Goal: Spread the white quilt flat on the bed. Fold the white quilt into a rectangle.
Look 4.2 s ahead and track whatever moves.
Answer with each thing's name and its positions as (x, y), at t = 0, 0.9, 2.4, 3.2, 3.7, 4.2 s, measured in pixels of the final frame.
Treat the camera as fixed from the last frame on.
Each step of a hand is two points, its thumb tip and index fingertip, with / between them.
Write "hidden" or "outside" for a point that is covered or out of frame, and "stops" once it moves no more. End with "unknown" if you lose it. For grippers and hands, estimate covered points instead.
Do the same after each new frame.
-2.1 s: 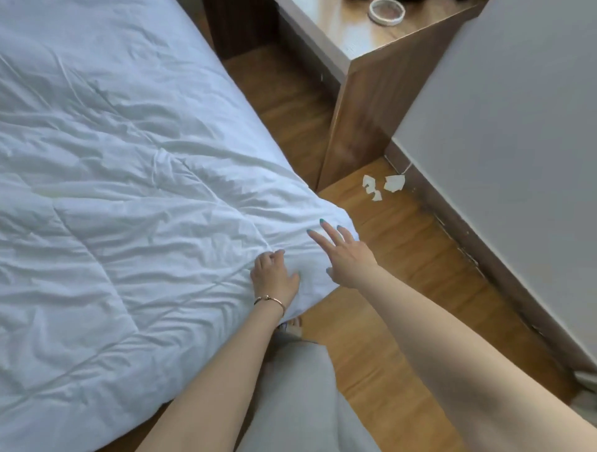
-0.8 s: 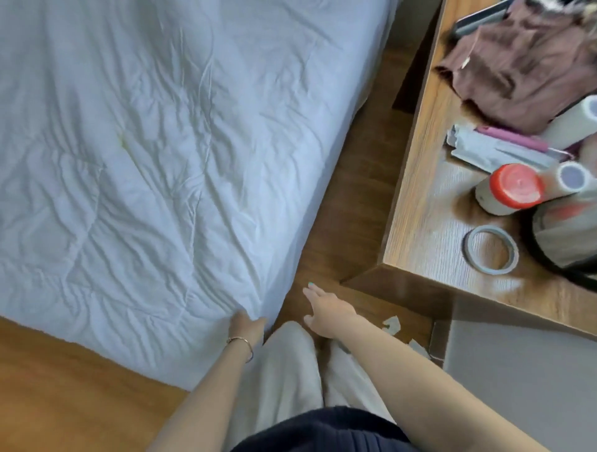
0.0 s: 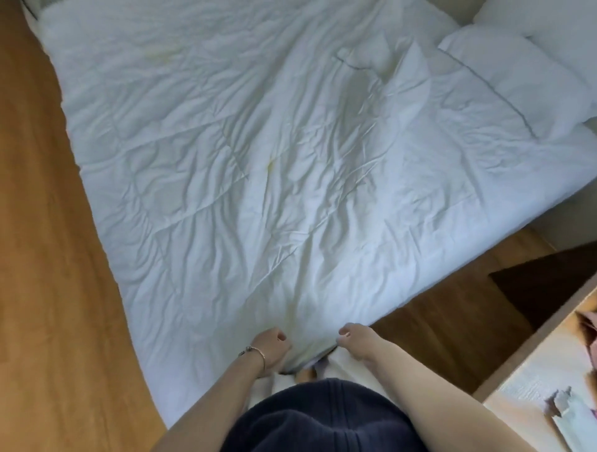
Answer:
white quilt: (224, 149) (224, 149) (224, 149) (322, 131) (319, 149) (241, 141)
left hand: (288, 343)/(286, 346) (362, 265)/(363, 267) (360, 239)/(344, 221) (418, 227)/(400, 238) (401, 279)/(389, 280) (399, 231)/(397, 241)
right hand: (338, 340)/(341, 336) (406, 256)/(403, 258) (390, 210)/(356, 201) (423, 207)/(407, 210) (435, 239)/(423, 235) (450, 195)/(438, 192)

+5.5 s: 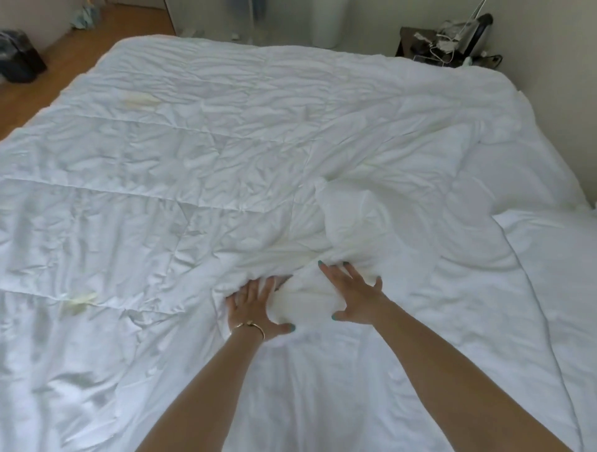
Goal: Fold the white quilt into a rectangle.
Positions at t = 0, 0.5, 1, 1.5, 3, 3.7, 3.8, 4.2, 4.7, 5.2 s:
white quilt: (215, 186) (234, 183) (208, 219) (211, 264) (207, 323) (264, 354) (264, 354) (261, 382) (266, 393) (287, 378)
left hand: (294, 324)/(267, 273) (291, 320)/(277, 276) (298, 345)/(292, 323) outside/(342, 419) outside outside outside outside outside outside
right hand: (333, 317)/(321, 262) (314, 311)/(302, 271) (334, 345)/(330, 319) outside/(389, 428) outside/(383, 423) outside outside outside/(440, 439) outside outside

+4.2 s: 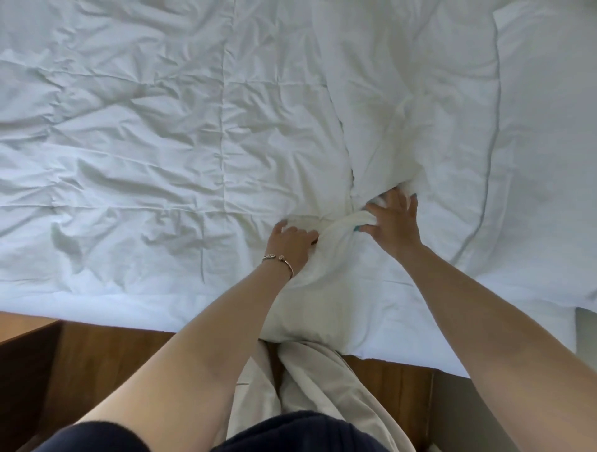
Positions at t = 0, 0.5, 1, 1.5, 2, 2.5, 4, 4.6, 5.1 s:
white quilt: (187, 130) (179, 115) (194, 84) (328, 68) (341, 55) (445, 57) (522, 138) (507, 156) (485, 138)
left hand: (306, 241)/(314, 237) (318, 256)/(324, 219) (319, 324)/(303, 301) (437, 243)/(431, 202) (436, 231)/(427, 182) (579, 198)/(498, 168) (532, 305)/(576, 268) outside outside
right hand: (358, 229)/(365, 211) (372, 240)/(393, 226) (364, 335)/(373, 314) (453, 240)/(474, 200) (439, 235)/(464, 178) (564, 259)/outside outside outside outside

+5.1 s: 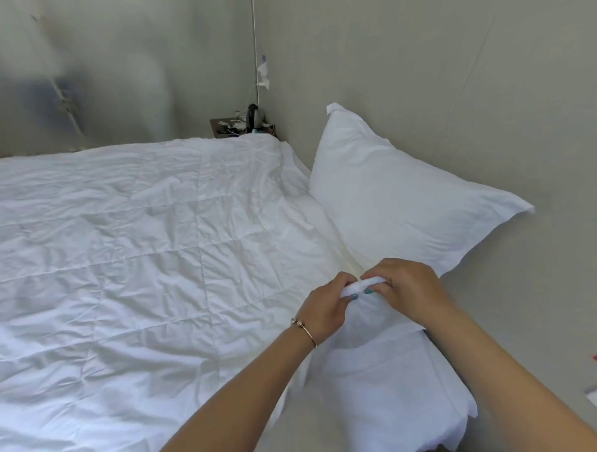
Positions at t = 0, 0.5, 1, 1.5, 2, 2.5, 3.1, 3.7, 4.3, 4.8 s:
white quilt: (168, 280) (142, 267) (85, 264) (26, 264) (60, 224) (108, 203) (171, 212) stops
left hand: (348, 294)/(354, 286) (244, 269)/(261, 242) (244, 226)/(248, 213) (80, 278)/(94, 236) (69, 206)/(71, 199) (104, 167)/(99, 162) (203, 190)/(196, 174) (208, 217)/(198, 209) (207, 223)/(197, 214) (208, 218)/(200, 214)
right hand: (370, 285)/(359, 282) (384, 189)/(371, 191) (254, 223)/(258, 215) (239, 163)/(236, 161) (257, 203)/(268, 194) (249, 165)/(253, 154) (234, 194)/(241, 184) (240, 210)/(247, 207) (243, 216)/(247, 207) (244, 214)/(248, 206)

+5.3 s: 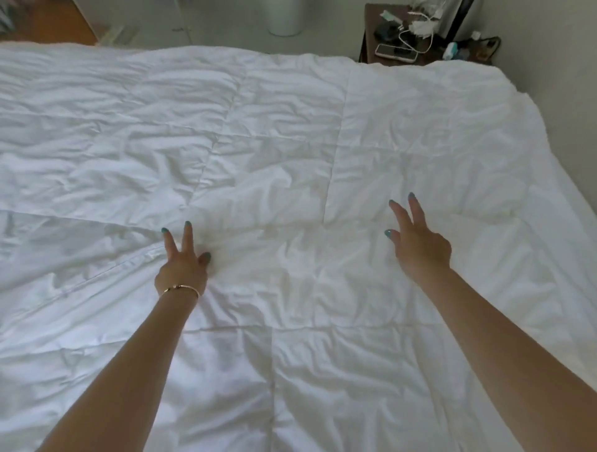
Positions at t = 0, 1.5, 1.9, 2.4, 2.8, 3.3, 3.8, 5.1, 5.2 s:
white quilt: (261, 233) (261, 233) (261, 233) (327, 261) (320, 256) (280, 259) (282, 253) (341, 269) (347, 269)
left hand: (205, 251)/(184, 221) (286, 338)/(265, 299) outside/(307, 437) outside (539, 410)/(513, 371) (472, 389)/(488, 355) (494, 376)/(508, 331) outside outside
right hand: (391, 229)/(396, 197) (369, 341)/(385, 317) outside outside outside (530, 417)/(553, 366) (537, 411)/(536, 343) outside outside

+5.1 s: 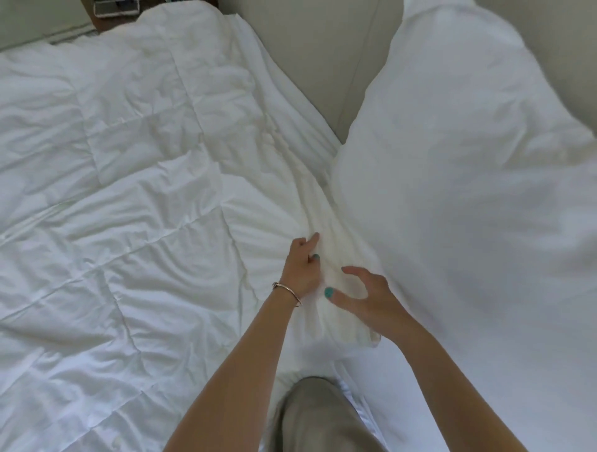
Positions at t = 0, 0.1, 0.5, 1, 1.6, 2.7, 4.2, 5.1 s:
white quilt: (149, 233) (149, 231) (164, 211) (168, 212) (141, 262) stops
left hand: (314, 256)/(318, 235) (317, 242)/(315, 227) (320, 208)/(294, 181) (327, 170)/(316, 126) (273, 289)/(262, 264) (13, 393)/outside outside outside
right hand: (328, 290)/(341, 269) (320, 311)/(333, 272) (342, 302)/(331, 275) (405, 301)/(391, 254) (350, 288)/(368, 255) (13, 394)/(20, 346) outside outside

